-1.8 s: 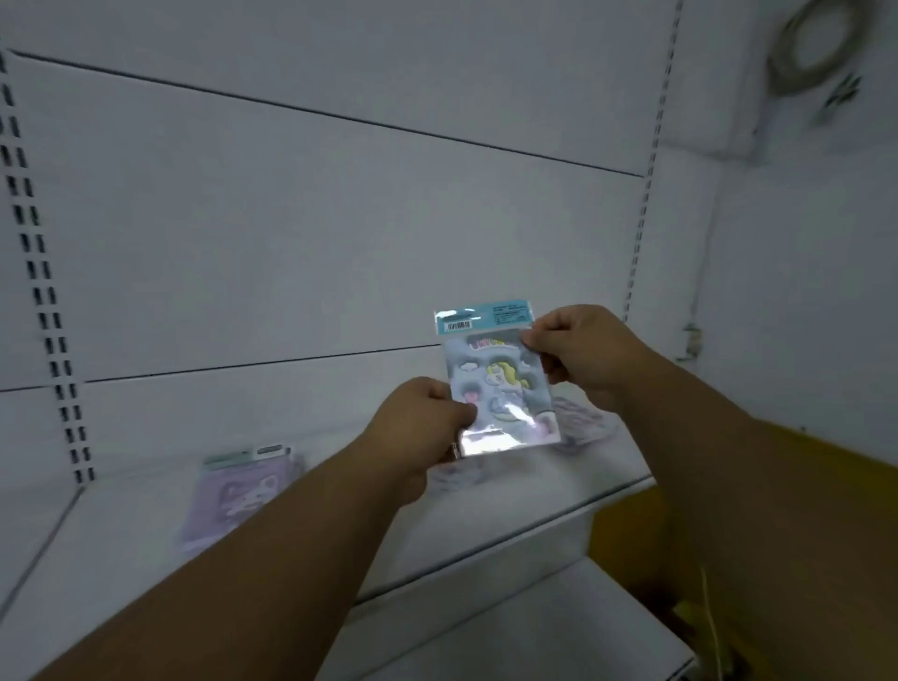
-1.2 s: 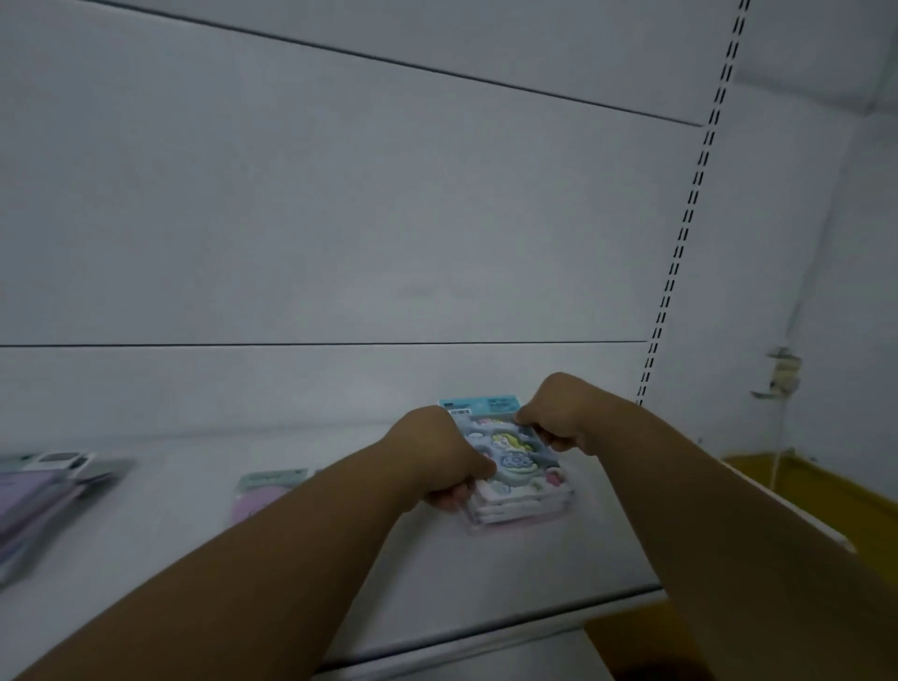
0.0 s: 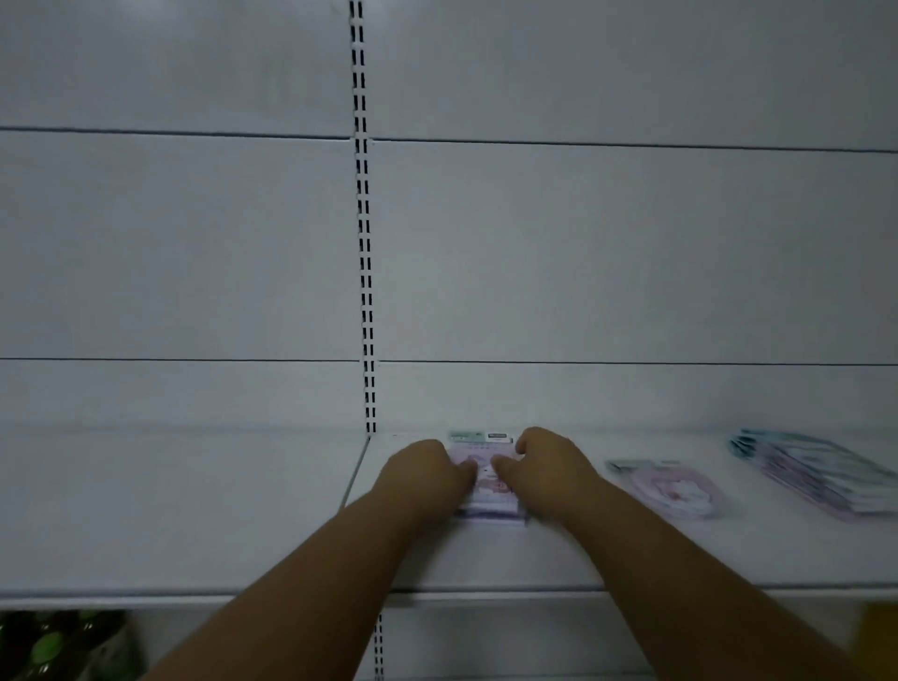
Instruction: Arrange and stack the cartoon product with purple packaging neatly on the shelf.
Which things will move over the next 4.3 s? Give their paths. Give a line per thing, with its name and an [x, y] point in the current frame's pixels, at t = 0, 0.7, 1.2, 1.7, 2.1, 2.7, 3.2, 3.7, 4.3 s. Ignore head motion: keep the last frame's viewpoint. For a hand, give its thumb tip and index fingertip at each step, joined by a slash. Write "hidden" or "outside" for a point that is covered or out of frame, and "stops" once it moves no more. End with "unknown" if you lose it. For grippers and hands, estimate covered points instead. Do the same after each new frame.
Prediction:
stack of purple cartoon notepads: [485, 477] [482, 469] [474, 447] [474, 453] [474, 448] [479, 483] stops
left hand: [472, 460]/[444, 478] [465, 473]/[454, 447] [470, 440]/[469, 411] [461, 482]/[464, 440] [456, 483]/[453, 455] [454, 461]/[429, 489] [445, 508]/[430, 516] [450, 508]/[429, 517] [440, 501]/[424, 517]
right hand: [497, 451]/[517, 452] [500, 463]/[501, 460] [474, 425]/[475, 418] [483, 441]/[474, 434] [486, 450]/[489, 447] [512, 430]/[520, 482] [501, 523]/[527, 531] [505, 514]/[528, 523] [508, 507]/[525, 521]

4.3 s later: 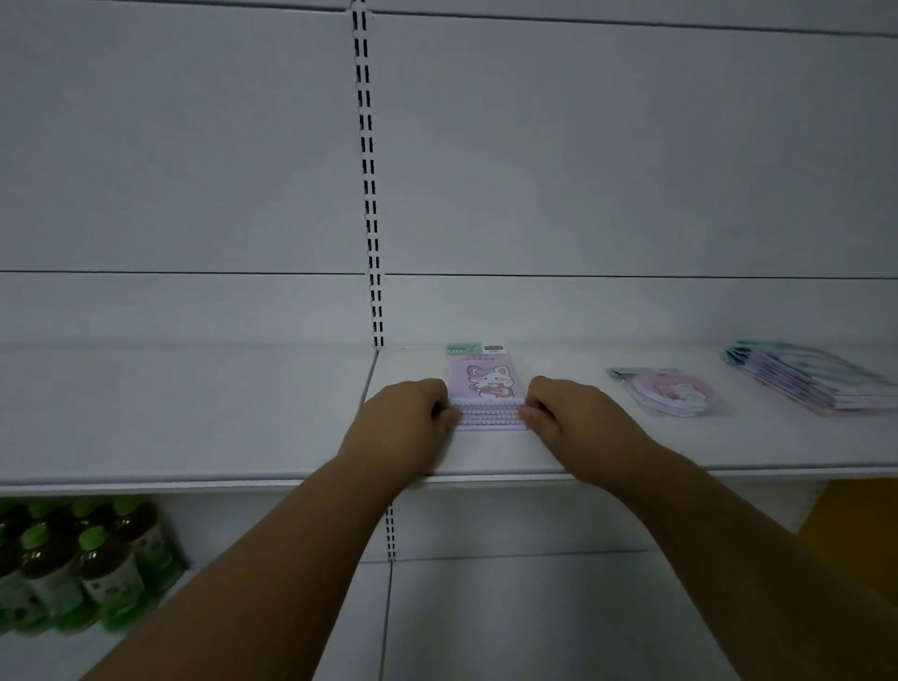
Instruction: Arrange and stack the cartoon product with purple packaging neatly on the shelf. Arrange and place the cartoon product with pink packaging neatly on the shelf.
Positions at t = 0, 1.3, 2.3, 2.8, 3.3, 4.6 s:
left hand: [454, 401]/[439, 415] [458, 372]/[447, 400] [443, 348]/[434, 351] [458, 410]/[444, 418] [457, 410]/[443, 417] [637, 396]/[635, 387]
right hand: [520, 405]/[535, 418] [510, 357]/[517, 386] [513, 344]/[510, 366] [517, 425]/[536, 427] [517, 420]/[534, 425] [704, 410]/[698, 394]

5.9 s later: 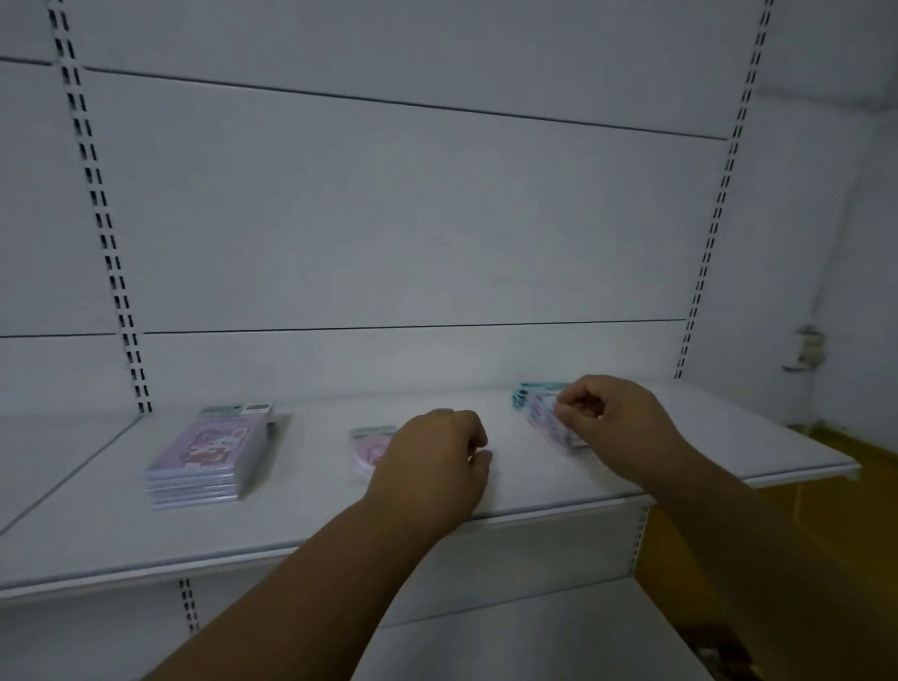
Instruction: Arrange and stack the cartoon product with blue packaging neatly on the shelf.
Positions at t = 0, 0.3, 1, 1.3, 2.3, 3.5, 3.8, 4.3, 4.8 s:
blue unicorn cartoon packet: [557, 399] [578, 403] [564, 388] [564, 386] [564, 393] [552, 419] stops
stack of blue cartoon packets: [554, 416] [581, 419] [563, 392] [563, 390] [563, 397] [553, 435] stops
left hand: [488, 436]/[483, 432] [561, 392]/[541, 419] [573, 404]/[557, 377] [561, 406]/[547, 382] [552, 427]/[539, 401] [525, 419]/[505, 441] [534, 456]/[511, 459] [534, 449]/[511, 455] [525, 450]/[508, 455]
right hand: [557, 409]/[558, 410] [596, 397]/[612, 413] [574, 392]/[575, 371] [575, 396]/[570, 381] [589, 421]/[582, 404] [590, 407]/[605, 441] [587, 444]/[607, 451] [590, 456]/[612, 457] [597, 450]/[600, 452]

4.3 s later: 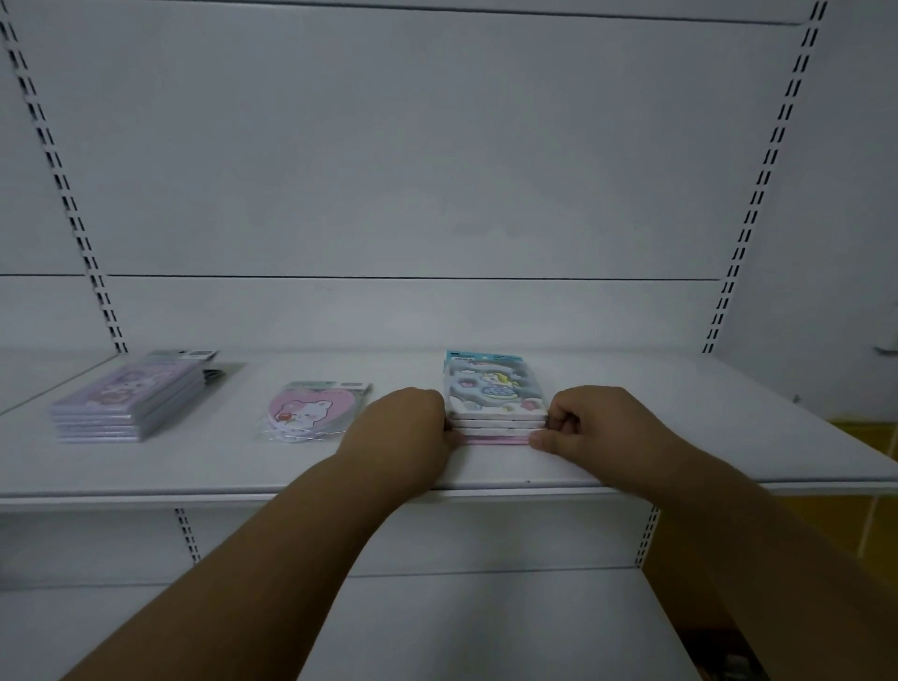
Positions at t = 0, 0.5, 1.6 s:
left hand: [459, 420]/[437, 425] [452, 420]/[435, 424] [446, 387]/[435, 396]
right hand: [527, 435]/[555, 439] [539, 428]/[545, 431] [524, 360]/[543, 394]

